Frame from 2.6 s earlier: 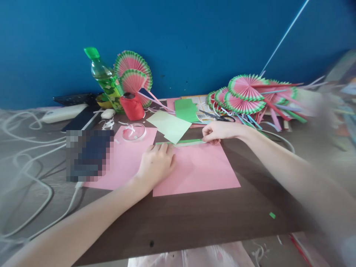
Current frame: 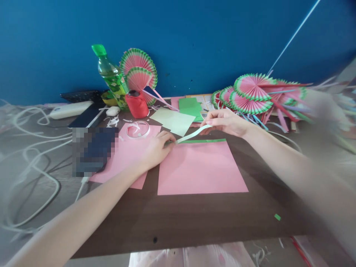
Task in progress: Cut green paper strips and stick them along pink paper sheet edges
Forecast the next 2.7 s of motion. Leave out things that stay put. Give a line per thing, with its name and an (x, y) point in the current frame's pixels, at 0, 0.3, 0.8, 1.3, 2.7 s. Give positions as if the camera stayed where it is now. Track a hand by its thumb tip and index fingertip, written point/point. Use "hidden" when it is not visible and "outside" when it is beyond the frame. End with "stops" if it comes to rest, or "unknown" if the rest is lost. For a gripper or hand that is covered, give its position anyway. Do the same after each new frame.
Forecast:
light green paper strip: (192, 135) (193, 138) (193, 142) stops
left hand: (172, 144)/(175, 145) (173, 144)/(175, 145) (171, 144)/(174, 143) (172, 144)/(175, 144) (183, 155)/(188, 146)
right hand: (205, 124)/(209, 126) (209, 139)/(216, 138) (208, 140)/(218, 140) (207, 143)/(216, 142) (207, 143)/(217, 141)

